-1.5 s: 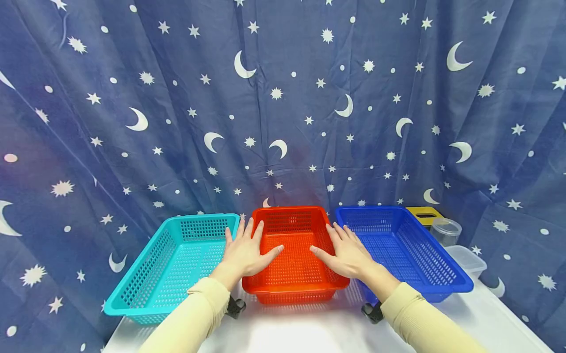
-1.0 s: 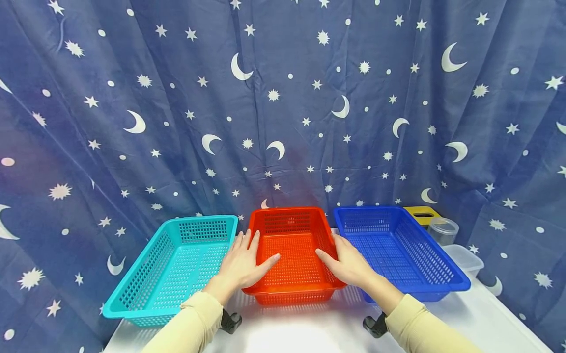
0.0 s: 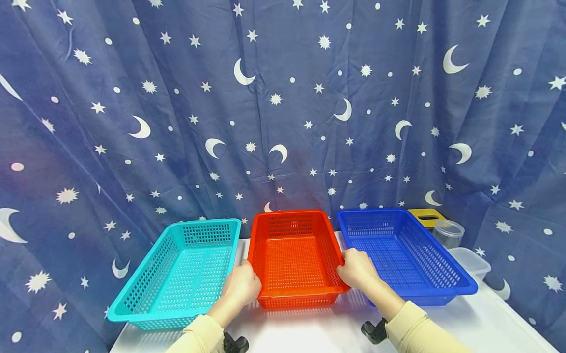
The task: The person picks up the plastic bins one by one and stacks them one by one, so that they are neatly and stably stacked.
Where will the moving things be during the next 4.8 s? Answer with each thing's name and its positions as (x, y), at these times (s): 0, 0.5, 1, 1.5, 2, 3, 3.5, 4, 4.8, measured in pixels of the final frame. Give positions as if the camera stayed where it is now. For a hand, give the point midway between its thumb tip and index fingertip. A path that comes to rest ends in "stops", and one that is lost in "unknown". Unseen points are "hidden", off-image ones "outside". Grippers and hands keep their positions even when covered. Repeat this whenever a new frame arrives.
red plastic basket: (295, 258) (294, 258) (294, 251) (289, 242) (286, 244) (280, 234) (277, 233) (270, 231) (262, 232)
left hand: (251, 273) (251, 270) (250, 264) (243, 253) (242, 252) (232, 242) (228, 240) (220, 239) (209, 241)
right hand: (340, 266) (340, 265) (338, 258) (332, 251) (330, 252) (325, 241) (321, 239) (315, 238) (306, 239)

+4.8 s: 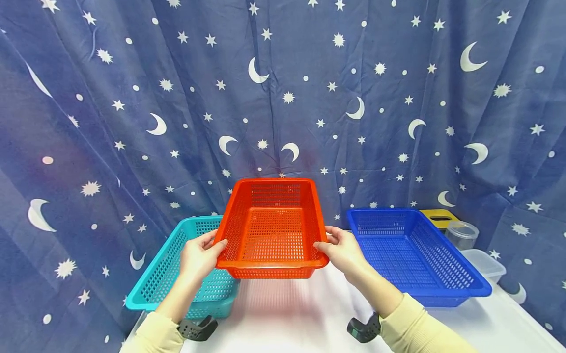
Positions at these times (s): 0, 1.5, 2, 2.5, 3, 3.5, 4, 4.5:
red plastic basket: (273, 228) (252, 231) (248, 230) (238, 234) (230, 233) (221, 235) (214, 235) (209, 238)
left hand: (222, 236) (200, 240) (194, 241) (184, 246) (174, 246) (165, 248) (159, 247) (150, 248)
right hand: (317, 236) (295, 239) (291, 238) (282, 242) (272, 239) (264, 240) (257, 238) (250, 241)

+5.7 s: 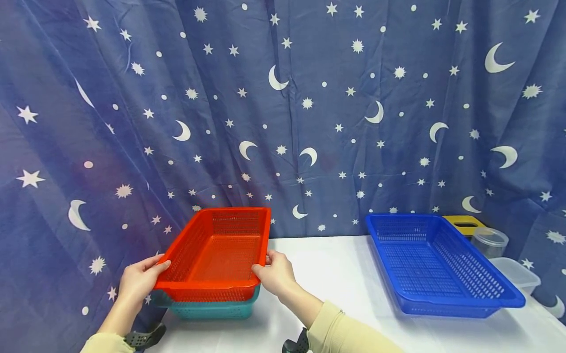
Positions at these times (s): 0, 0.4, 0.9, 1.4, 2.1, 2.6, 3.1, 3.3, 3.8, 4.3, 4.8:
red plastic basket: (221, 253) (223, 260) (223, 263) (229, 264) (243, 264) (252, 263) (266, 262) (271, 263) (281, 262) (289, 262) (298, 262)
teal plastic basket: (210, 310) (210, 310) (210, 310) (224, 314) (241, 314) (250, 313) (265, 313) (271, 313) (282, 311) (290, 312) (299, 312)
left hand: (166, 259) (169, 267) (171, 274) (177, 278) (191, 278) (200, 276) (215, 275) (221, 274) (233, 274) (242, 274) (251, 274)
right hand: (256, 262) (258, 269) (259, 274) (264, 275) (279, 274) (289, 275) (305, 275) (309, 276) (321, 277) (332, 276) (342, 277)

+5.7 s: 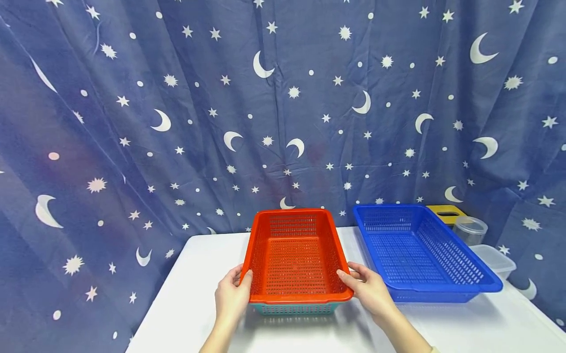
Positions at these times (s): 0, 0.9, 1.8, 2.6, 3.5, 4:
teal plastic basket: (294, 309) (312, 317) stops
left hand: (247, 267) (312, 258) (370, 273) (384, 281) (388, 273) (391, 275)
right hand: (342, 269) (381, 267) (433, 261) (485, 264) (490, 274) (491, 272)

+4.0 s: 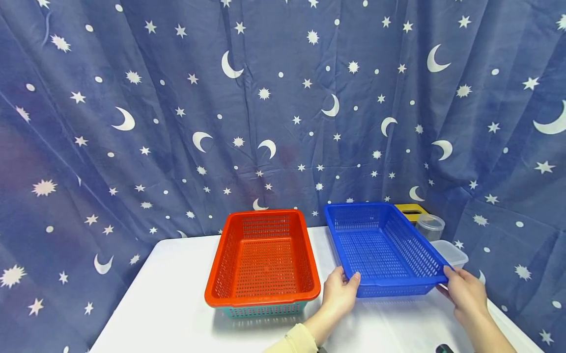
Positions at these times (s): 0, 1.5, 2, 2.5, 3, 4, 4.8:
blue plastic basket: (381, 247) (369, 226) (358, 225) (347, 224) (342, 222) (319, 220) (303, 225)
left hand: (357, 271) (336, 249) (324, 247) (313, 245) (305, 241) (278, 240) (262, 244)
right hand: (446, 265) (432, 246) (419, 244) (409, 243) (403, 239) (377, 235) (361, 238)

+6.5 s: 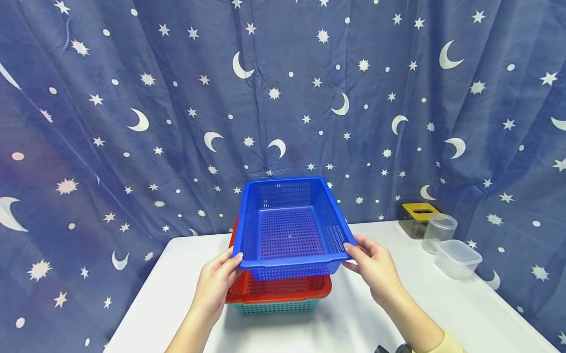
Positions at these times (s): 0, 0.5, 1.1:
blue plastic basket: (290, 227) (284, 230) (279, 240)
left hand: (243, 250) (234, 253) (226, 260)
right hand: (344, 240) (339, 241) (328, 250)

